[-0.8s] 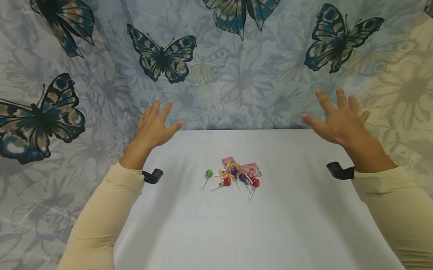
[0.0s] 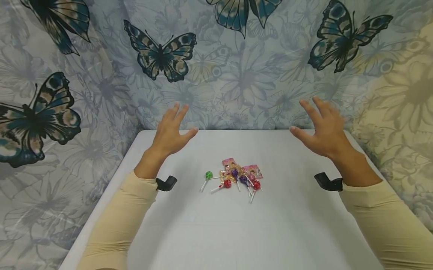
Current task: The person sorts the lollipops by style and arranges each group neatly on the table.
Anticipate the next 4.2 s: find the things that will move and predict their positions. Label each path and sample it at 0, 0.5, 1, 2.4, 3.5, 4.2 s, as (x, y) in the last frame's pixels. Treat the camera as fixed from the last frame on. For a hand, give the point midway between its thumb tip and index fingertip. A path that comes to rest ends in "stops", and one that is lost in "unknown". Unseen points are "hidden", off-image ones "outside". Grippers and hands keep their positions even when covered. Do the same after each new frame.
left hand: (197, 117) (211, 130) (224, 143) (233, 160) (236, 165) (238, 163)
right hand: (304, 114) (291, 128) (279, 143) (260, 167) (260, 173) (260, 174)

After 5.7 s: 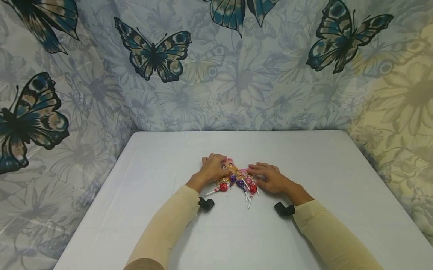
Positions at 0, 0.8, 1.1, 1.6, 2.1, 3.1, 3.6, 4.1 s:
flat lollipop in pink wrapper: (227, 164) (223, 160) (219, 155) (214, 150) (208, 144) (209, 148) stops
left hand: (234, 165) (229, 160) (226, 155) (221, 149) (215, 144) (213, 147) stops

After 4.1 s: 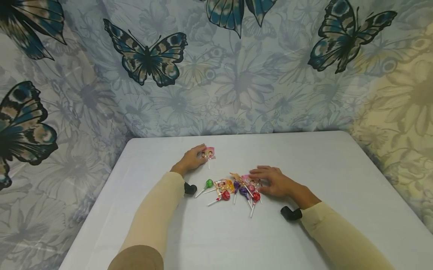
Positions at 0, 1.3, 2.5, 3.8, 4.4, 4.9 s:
flat lollipop in pink wrapper: (250, 180) (256, 176) (257, 180) (255, 161) (243, 153) (236, 152)
right hand: (260, 184) (263, 180) (264, 182) (261, 163) (249, 155) (242, 153)

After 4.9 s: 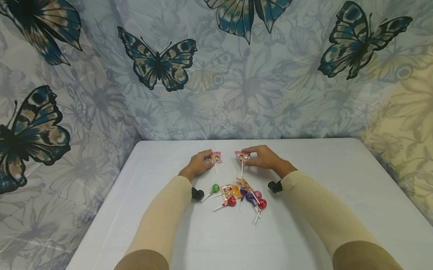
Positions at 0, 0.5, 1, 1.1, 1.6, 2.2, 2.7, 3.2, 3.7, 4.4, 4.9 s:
right hand: (249, 158) (244, 159) (244, 160) (243, 160) (242, 159) (248, 156) (255, 156) (258, 167) (255, 182) (254, 187) (254, 186)

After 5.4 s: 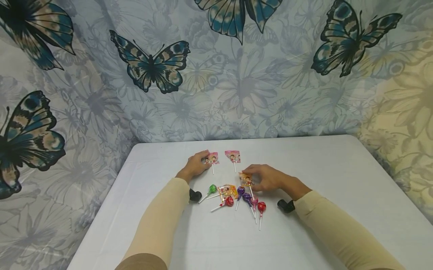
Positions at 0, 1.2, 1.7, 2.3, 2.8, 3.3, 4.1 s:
flat lollipop in orange wrapper: (246, 179) (255, 162) (256, 156) stops
right hand: (252, 182) (261, 164) (262, 158) stops

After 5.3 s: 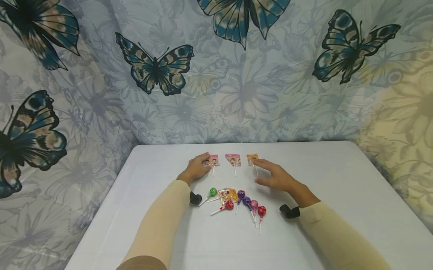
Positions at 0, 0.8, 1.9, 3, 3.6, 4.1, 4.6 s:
right hand: (260, 172) (246, 184) (235, 194) (233, 197) (232, 196) (233, 190) (237, 183)

